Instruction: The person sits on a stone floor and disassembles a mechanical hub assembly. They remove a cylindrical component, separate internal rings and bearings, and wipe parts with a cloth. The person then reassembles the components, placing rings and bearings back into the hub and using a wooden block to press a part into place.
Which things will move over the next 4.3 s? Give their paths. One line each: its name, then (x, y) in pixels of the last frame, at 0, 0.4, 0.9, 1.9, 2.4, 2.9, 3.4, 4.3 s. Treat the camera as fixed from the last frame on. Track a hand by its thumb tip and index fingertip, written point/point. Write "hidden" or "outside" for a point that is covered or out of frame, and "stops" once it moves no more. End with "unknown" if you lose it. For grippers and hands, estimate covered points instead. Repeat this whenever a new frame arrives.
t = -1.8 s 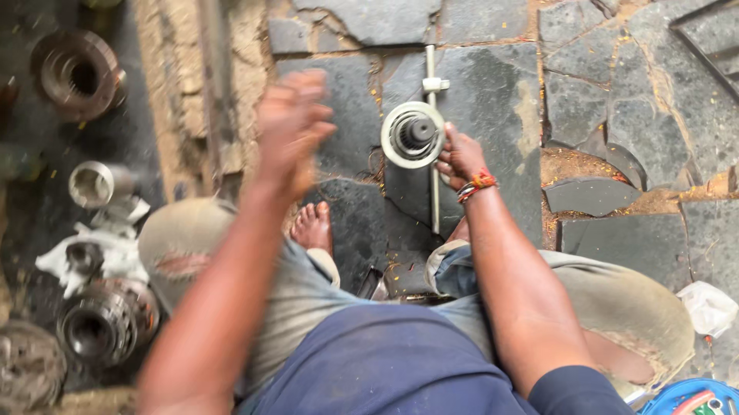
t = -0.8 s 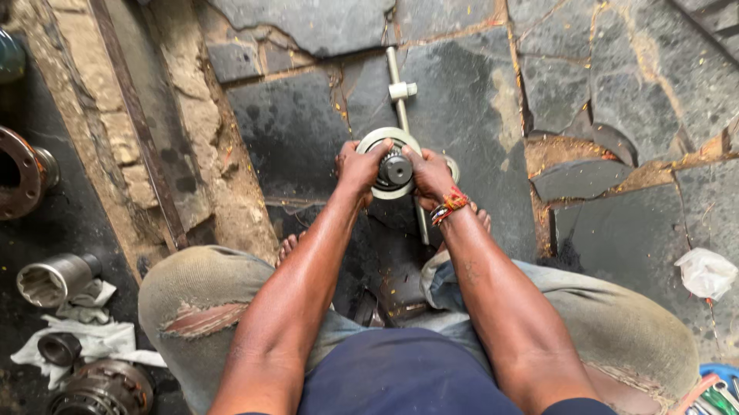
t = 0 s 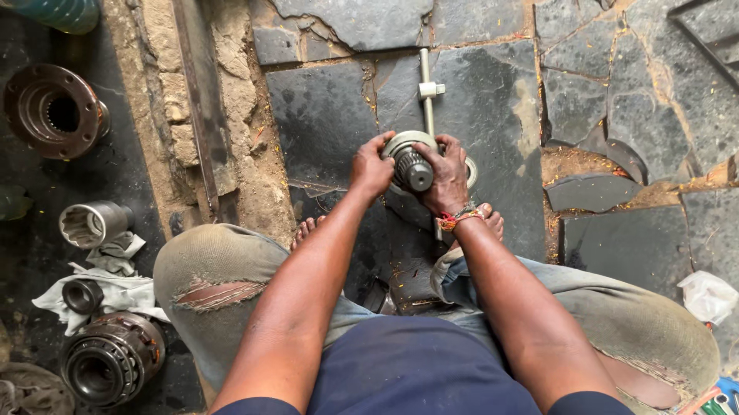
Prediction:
large silver ring: (410, 159) (409, 161) (406, 155) (413, 149) (418, 125) (185, 393) outside outside
dark steel spacer ring: (411, 167) (414, 168) (416, 158) (451, 167) (499, 195) hidden outside hidden
left hand: (389, 159)/(390, 134) (388, 155)/(384, 135) (390, 163)/(379, 139) (391, 155)/(384, 127) (393, 135)/(386, 115) outside/(231, 381) outside (52, 330)/(32, 326)
right hand: (406, 180)/(415, 144) (404, 181)/(419, 142) (411, 170)/(428, 132) (454, 141)/(448, 140) (487, 124)/(481, 103) outside/(208, 395) (309, 352)/(283, 297) (478, 193)/(480, 164)

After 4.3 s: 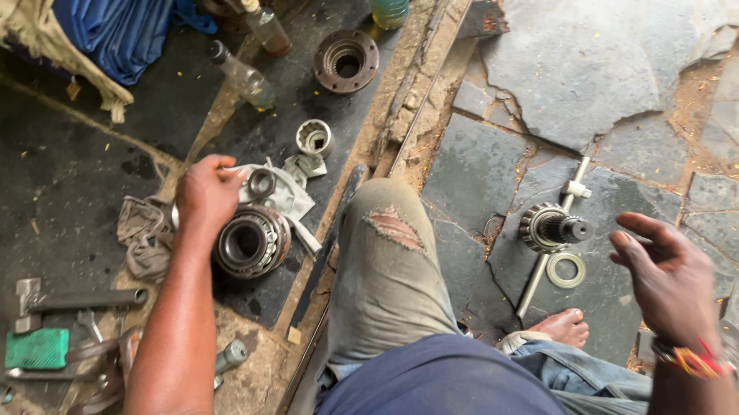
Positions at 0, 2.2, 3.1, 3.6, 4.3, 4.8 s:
steel pinion gear shaft: (555, 228) (555, 228) (555, 228) (555, 228) (549, 253) (533, 271)
roller bearing cage with rollers: (540, 227) (540, 227) (540, 227) (540, 227) (544, 264) (531, 286)
wooden block: hidden outside (567, 54) (498, 114) (503, 110) (485, 130)
left hand: (246, 173)/(234, 164) outside (516, 72)/(519, 8) (464, 83)/(450, 77) (499, 190)/(459, 174) (524, 267)/(511, 283)
right hand: (624, 239)/(630, 221) (650, 295)/(685, 268) (680, 271)/(715, 240) (699, 281)/(735, 249) (527, 292)/(575, 266) (513, 307)/(527, 312)

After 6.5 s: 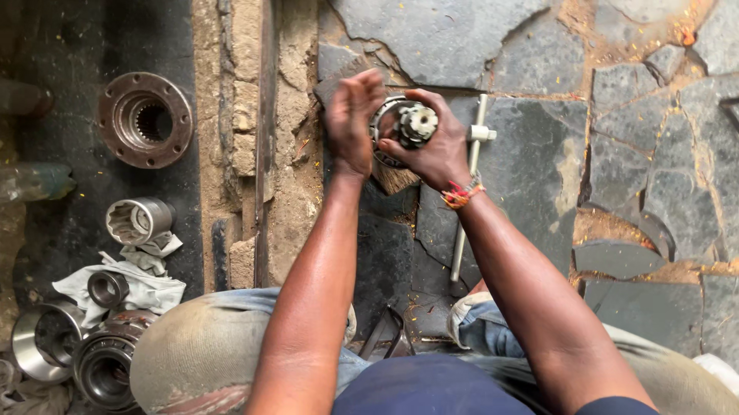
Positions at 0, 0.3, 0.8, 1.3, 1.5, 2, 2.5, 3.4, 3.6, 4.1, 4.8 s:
steel pinion gear shaft: (412, 124) (426, 104) (431, 100) (410, 111) (402, 116) (381, 123) (398, 105) (464, 157) (495, 187) (525, 181) (548, 174)
roller bearing cage with rollers: (395, 131) (411, 121) (427, 114) (408, 108) (400, 106) (398, 118) (420, 114) (417, 114) (417, 114) (415, 95) (407, 91)
wooden block: (372, 129) (372, 129) (372, 129) (372, 129) (372, 129) (372, 129) (372, 129) (372, 129) (372, 129) (372, 129) (409, 96)
left hand: (361, 94)/(373, 82) (371, 115)/(410, 107) (396, 99)/(420, 92) (402, 92)/(415, 52) (379, 107)/(385, 94) (382, 123)/(399, 115) (392, 119)/(397, 113) (397, 131)/(387, 122) (396, 126)/(385, 121) (384, 127)/(372, 132) (402, 59)/(358, 26)
right hand: (385, 146)/(410, 93) (406, 113)/(430, 74) (449, 64)/(453, 63) (433, 88)/(448, 66) (390, 113)/(399, 96) (371, 116)/(377, 97) (408, 88)/(410, 75) (539, 116)/(531, 109) (553, 148)/(545, 139) (553, 149)/(546, 145) (565, 158)/(561, 157)

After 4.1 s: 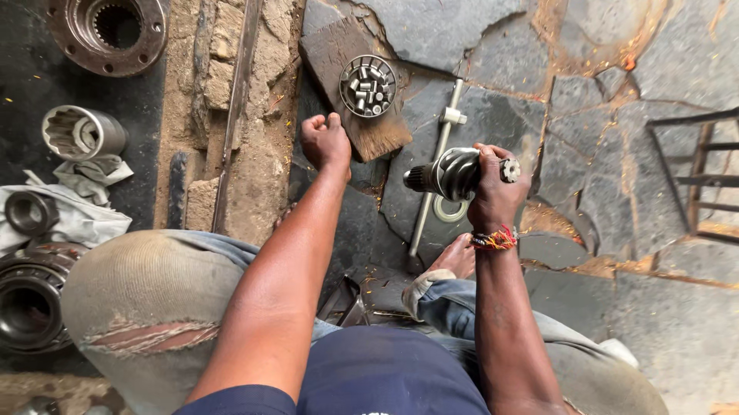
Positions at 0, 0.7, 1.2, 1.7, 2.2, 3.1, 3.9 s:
steel pinion gear shaft: (460, 174) (477, 183) (490, 177) (477, 186) (451, 191) (349, 162) (368, 154)
roller bearing cage with rollers: (368, 86) (360, 80) (352, 128) (357, 138) (332, 179) stops
wooden block: (353, 90) (356, 89) (347, 139) (348, 147) (344, 145) (344, 145) hidden
left hand: (334, 114)/(322, 118) (359, 50)/(319, 8) (331, 105)/(275, 88) (336, 115)/(277, 96) (415, 135)/(401, 114) (362, 147)/(357, 134) (380, 137)/(366, 124)
right hand: (487, 149)/(481, 146) (497, 163)/(494, 162) (509, 157)/(507, 155) (492, 164)/(491, 161) (447, 177)/(452, 168) outside outside

